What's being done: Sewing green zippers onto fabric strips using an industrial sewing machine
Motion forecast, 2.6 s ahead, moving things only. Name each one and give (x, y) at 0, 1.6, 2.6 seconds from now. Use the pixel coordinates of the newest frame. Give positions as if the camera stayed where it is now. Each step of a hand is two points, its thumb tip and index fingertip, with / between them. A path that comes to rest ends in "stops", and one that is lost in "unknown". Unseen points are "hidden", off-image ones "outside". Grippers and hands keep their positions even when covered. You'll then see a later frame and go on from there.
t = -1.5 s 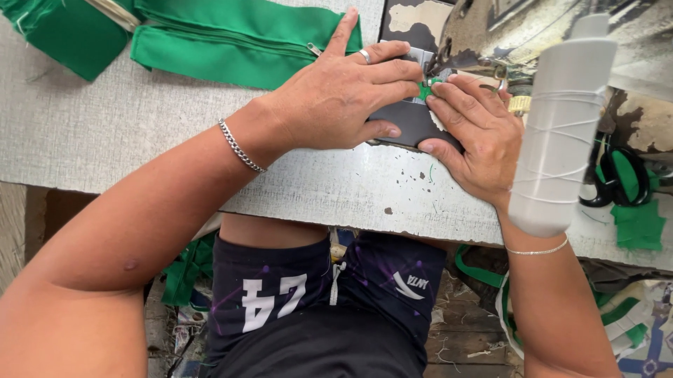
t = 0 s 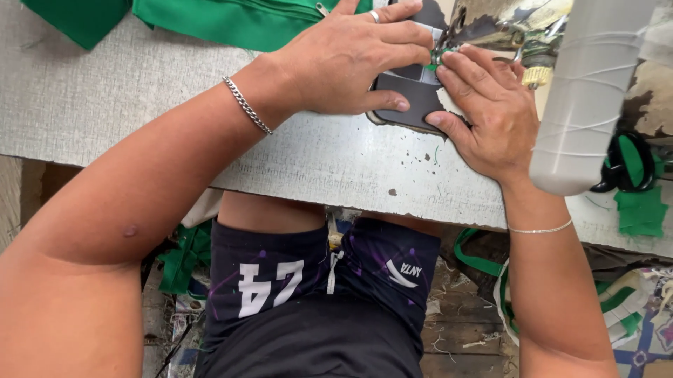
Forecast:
green zippered fabric strip: (247, 19) (215, 78) (209, 135)
left hand: (404, 111)/(422, 63) (363, 89)/(349, 43) (336, 117)/(349, 97)
right hand: (428, 113)/(439, 70) (541, 103)/(552, 88) (430, 100)/(443, 76)

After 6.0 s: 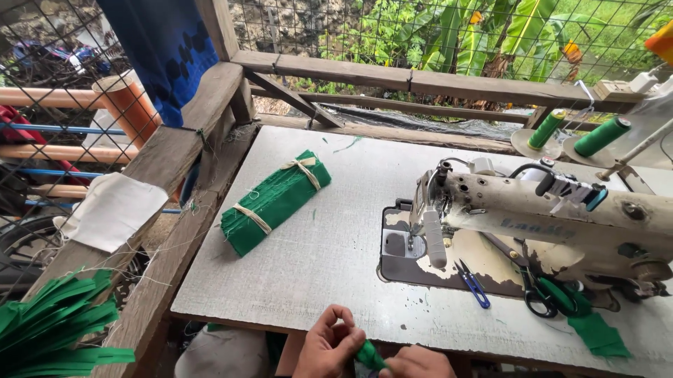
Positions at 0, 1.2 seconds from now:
left hand: (363, 331)/(350, 328) (377, 332)/(377, 337)
right hand: (379, 377)/outside (384, 347)/(380, 342)

